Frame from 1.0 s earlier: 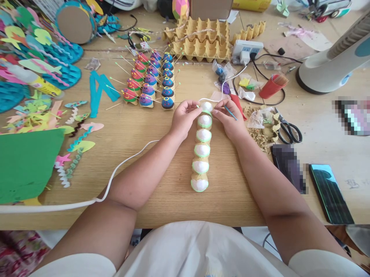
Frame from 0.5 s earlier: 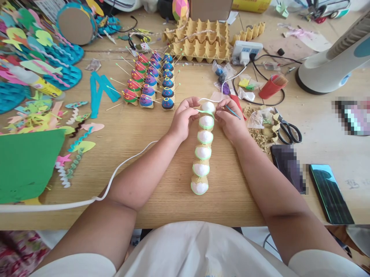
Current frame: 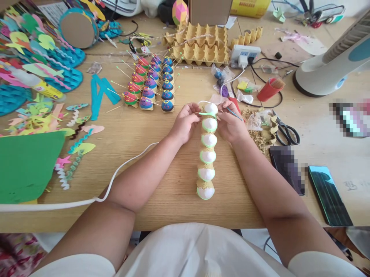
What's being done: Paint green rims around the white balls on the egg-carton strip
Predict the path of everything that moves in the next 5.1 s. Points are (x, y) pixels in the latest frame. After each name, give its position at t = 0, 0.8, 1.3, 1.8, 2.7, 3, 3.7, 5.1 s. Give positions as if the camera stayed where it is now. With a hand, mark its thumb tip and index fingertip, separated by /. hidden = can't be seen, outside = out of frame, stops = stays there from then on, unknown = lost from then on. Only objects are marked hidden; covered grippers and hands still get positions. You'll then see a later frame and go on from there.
left hand: (200, 120)/(196, 107) (208, 111)/(200, 106) (207, 108)/(198, 108) (204, 105)/(197, 108) (201, 114)/(198, 108) (197, 111)/(196, 101) (197, 111)/(196, 100) (197, 111)/(195, 98)
right hand: (216, 115)/(224, 108) (218, 114)/(227, 107) (216, 114)/(225, 108) (214, 115)/(223, 108) (216, 113)/(226, 108) (213, 115)/(222, 110) (213, 112)/(220, 112) (213, 110)/(217, 112)

